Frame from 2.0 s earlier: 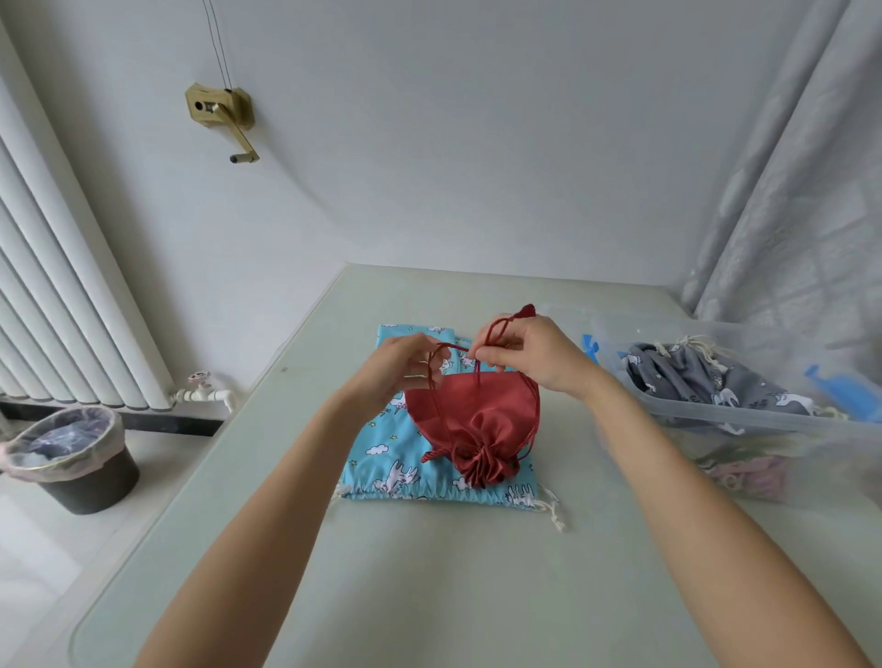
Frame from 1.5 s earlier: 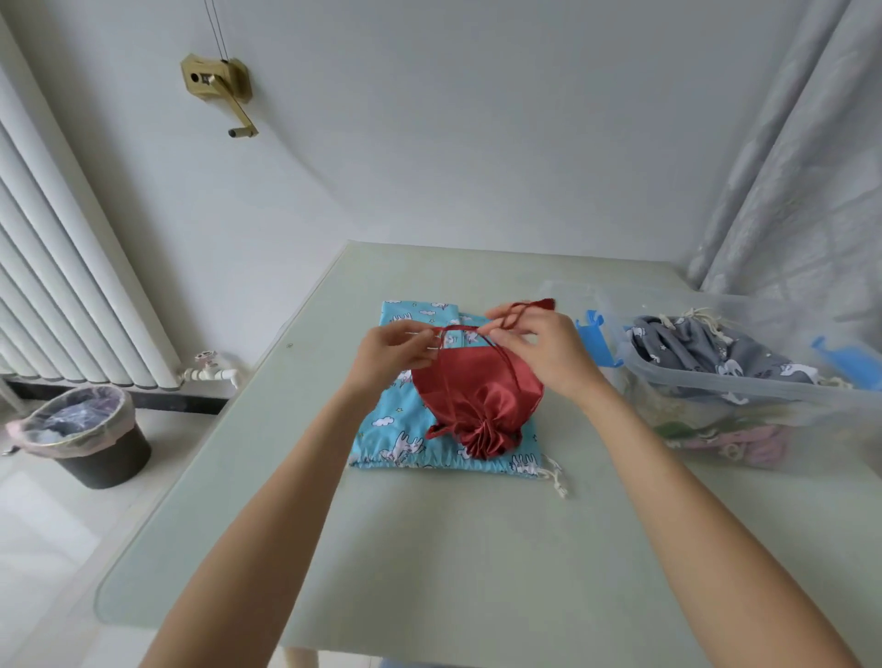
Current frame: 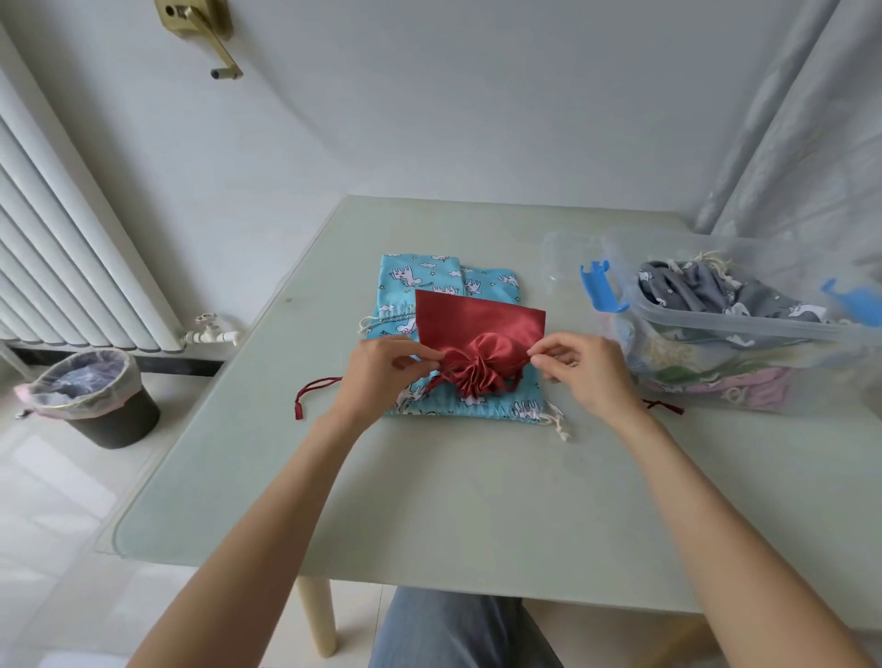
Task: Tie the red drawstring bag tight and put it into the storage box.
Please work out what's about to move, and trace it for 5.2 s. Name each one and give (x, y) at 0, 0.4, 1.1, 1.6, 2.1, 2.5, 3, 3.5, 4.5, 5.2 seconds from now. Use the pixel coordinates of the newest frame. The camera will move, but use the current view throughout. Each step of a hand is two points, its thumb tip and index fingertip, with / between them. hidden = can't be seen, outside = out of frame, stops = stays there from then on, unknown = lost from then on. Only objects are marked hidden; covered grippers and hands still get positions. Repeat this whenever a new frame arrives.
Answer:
red satin drawstring bag: (478, 339) (474, 343) (461, 343) (461, 333) (471, 338) (465, 333) (466, 338) (467, 341) (468, 353) (459, 349)
left hand: (434, 369)/(439, 357) (409, 379)/(420, 375) (424, 343)/(414, 379) (411, 310)/(433, 306) (451, 321)/(483, 302) (435, 335)/(450, 347) (457, 322)/(483, 293) (466, 326)/(463, 299) (470, 344)/(473, 333) (465, 359)/(459, 351)
right hand: (534, 360)/(529, 358) (533, 380)/(529, 383) (477, 301)/(478, 318) (475, 343)/(452, 338) (472, 327)/(472, 332) (479, 324)/(472, 331) (471, 317)/(465, 325) (469, 316)/(464, 328) (481, 309)/(471, 326) (462, 337)/(457, 320)

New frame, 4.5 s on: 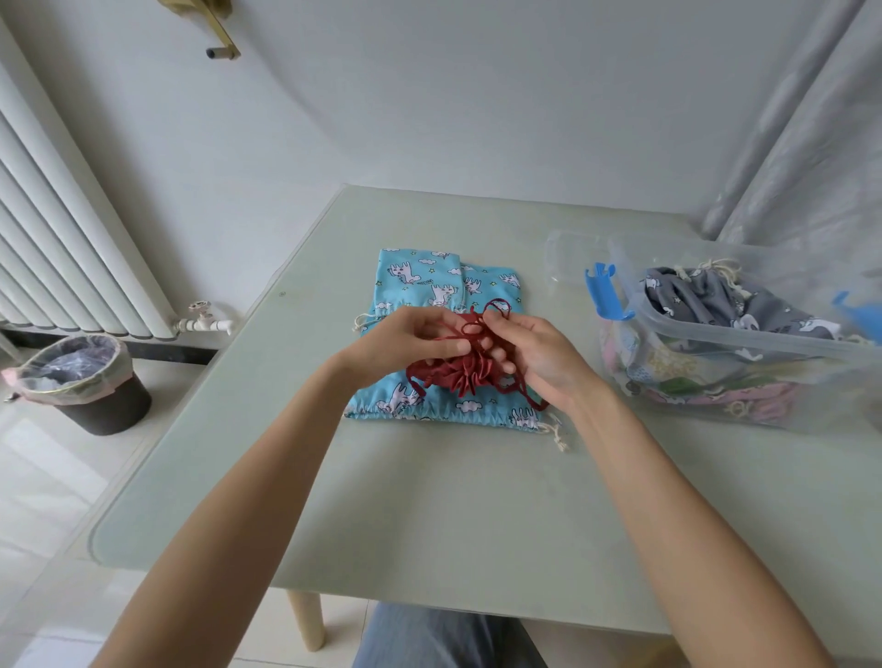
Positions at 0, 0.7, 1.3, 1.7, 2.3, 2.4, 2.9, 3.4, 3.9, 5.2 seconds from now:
red satin drawstring bag: (466, 358) (457, 354) (452, 340) (448, 342) (447, 347) (447, 348) (452, 355) stops
left hand: (469, 349)/(472, 337) (463, 364)/(457, 355) (433, 328)/(449, 340) (445, 342)/(453, 343) (441, 320)/(457, 341) (445, 317)/(462, 343) (455, 337)/(447, 334) (447, 320)/(451, 329) (427, 353)/(434, 347) (385, 355)/(393, 354)
right hand: (482, 313)/(471, 332) (461, 341)/(456, 324) (480, 334)/(464, 331) (471, 329)/(458, 322) (467, 333)/(455, 313) (475, 332)/(457, 312) (465, 330)/(455, 312) (464, 331)/(458, 323) (485, 342)/(478, 338) (543, 355)/(539, 331)

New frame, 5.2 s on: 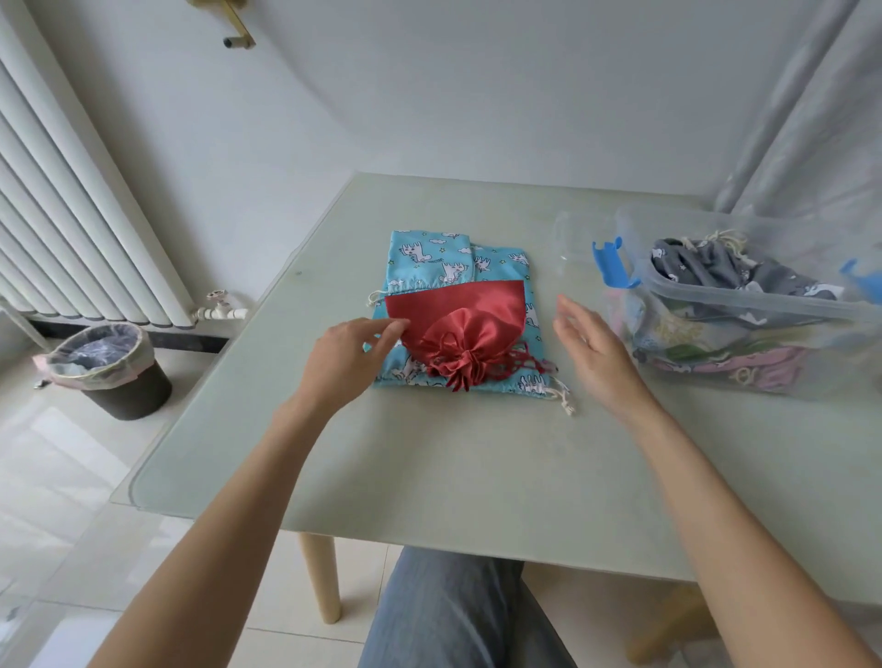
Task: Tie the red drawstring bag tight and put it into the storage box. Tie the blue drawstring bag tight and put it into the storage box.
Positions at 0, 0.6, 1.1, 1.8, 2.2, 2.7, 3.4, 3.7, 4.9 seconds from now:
red satin drawstring bag: (460, 325) (478, 272) (742, 167) (732, 280) (729, 288) (774, 288) stops
left hand: (399, 321)/(407, 322) (421, 248)/(435, 247) (698, 189)/(723, 155) (771, 269)/(760, 233) (749, 302)/(739, 266) (702, 181)/(695, 188) (402, 353)/(400, 354) (391, 288)/(384, 262) (347, 217)/(345, 239)
right hand: (551, 320)/(547, 300) (506, 271)/(508, 250) (771, 175)/(789, 141) (795, 280)/(779, 236) (805, 281)/(784, 242) (740, 194)/(725, 183) (498, 368)/(511, 358) (464, 294)/(482, 276) (515, 207)/(511, 222)

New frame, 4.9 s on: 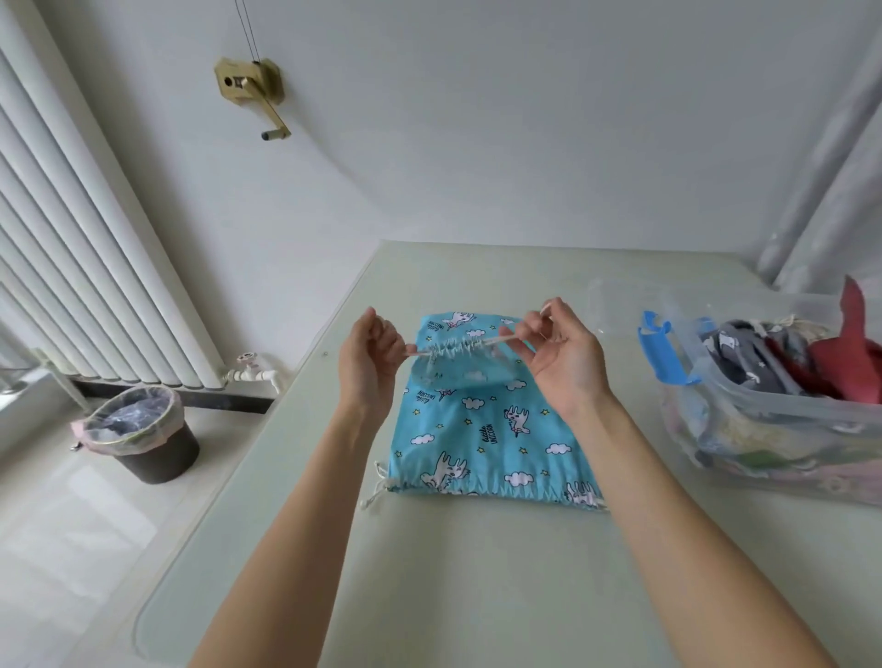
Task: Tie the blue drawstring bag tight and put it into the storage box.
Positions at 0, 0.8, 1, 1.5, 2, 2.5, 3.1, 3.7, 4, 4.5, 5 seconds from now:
small blue unicorn drawstring bag: (462, 361) (469, 395) (473, 383) (476, 392) (477, 394) (476, 379) (476, 361) (480, 366) stops
left hand: (374, 312)/(371, 338) (441, 305)/(459, 306) (453, 303)/(470, 300) (481, 281)/(486, 267) (491, 305)/(497, 298) (489, 320)/(494, 327) (463, 287)/(472, 298) (440, 284)/(436, 296) (451, 286)/(451, 296) (450, 291)/(440, 298) (480, 314)/(487, 307)
right hand: (550, 299)/(548, 317) (527, 308)/(514, 302) (533, 319)/(518, 310) (510, 313)/(510, 308) (497, 311)/(498, 309) (511, 316)/(508, 298) (533, 287)/(533, 292) (555, 296)/(556, 317) (539, 314)/(561, 334) (512, 332)/(513, 336) (512, 320)/(510, 321)

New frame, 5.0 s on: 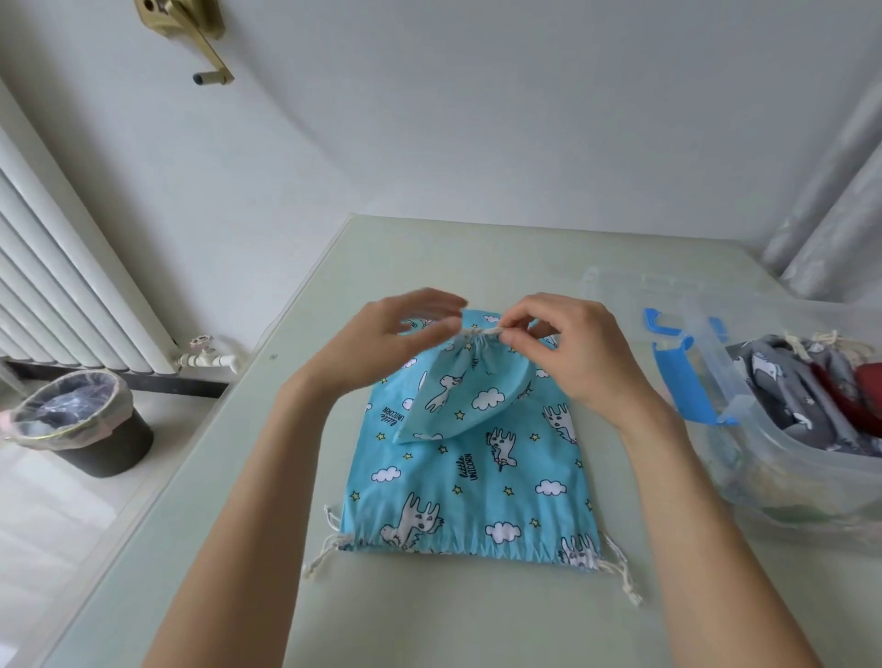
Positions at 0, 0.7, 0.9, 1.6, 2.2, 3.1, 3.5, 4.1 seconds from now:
small blue unicorn drawstring bag: (466, 387) (482, 399) (480, 397) (473, 393) (463, 419) (463, 419) (463, 420) (461, 413)
left hand: (460, 324)/(469, 314) (491, 339)/(469, 353) (483, 325)/(467, 347) (460, 288)/(447, 337) (486, 353)/(499, 324) (479, 307)/(482, 296) (494, 315)/(493, 323) (502, 343)/(485, 319)
right hand: (500, 331)/(498, 333) (523, 291)/(528, 319) (534, 280)/(520, 303) (515, 290)/(503, 289) (489, 311)/(483, 320) (490, 321)/(484, 338) (474, 337)/(478, 348) (504, 310)/(485, 322)

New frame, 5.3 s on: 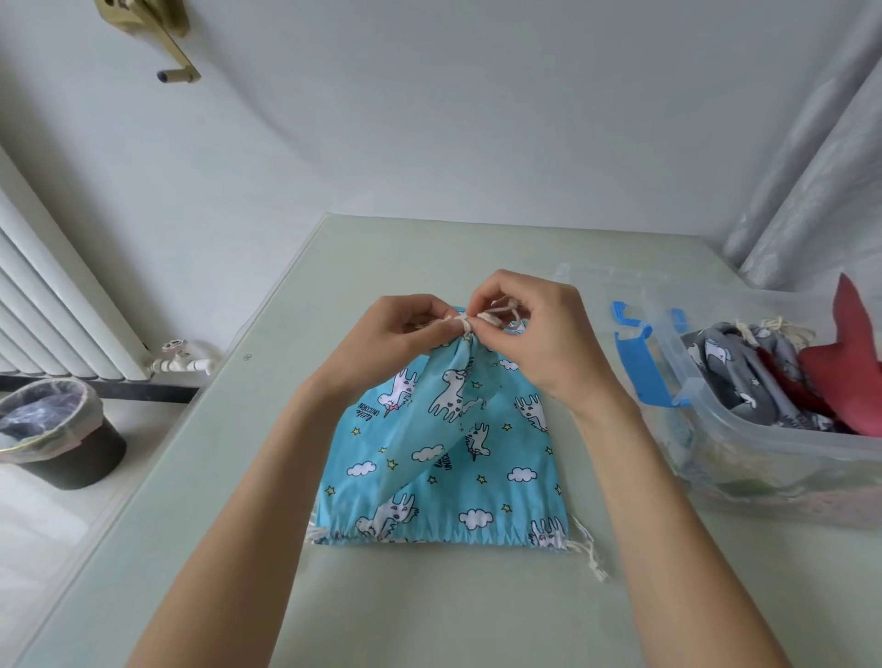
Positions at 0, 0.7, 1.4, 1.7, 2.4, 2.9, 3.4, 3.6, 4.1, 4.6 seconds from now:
small blue unicorn drawstring bag: (441, 399) (442, 401) (449, 384) (446, 384) (449, 384) (446, 384) (453, 390) (458, 391) (546, 309) (789, 325)
left hand: (466, 322)/(464, 334) (476, 331)/(469, 328) (453, 304)/(475, 287) (464, 313)/(471, 300) (441, 315)/(455, 317) (424, 308)/(444, 314) (457, 316)/(472, 299) (440, 342)/(442, 314) (504, 311)/(509, 298) (760, 320)/(751, 286)
right hand: (466, 319)/(472, 316) (467, 322)/(477, 313) (472, 303)/(477, 301) (474, 308)/(485, 303) (489, 317)/(511, 278) (497, 326)/(503, 292) (492, 332)/(484, 294) (482, 382)/(492, 338) (609, 331)/(612, 291) (875, 304)/(865, 294)

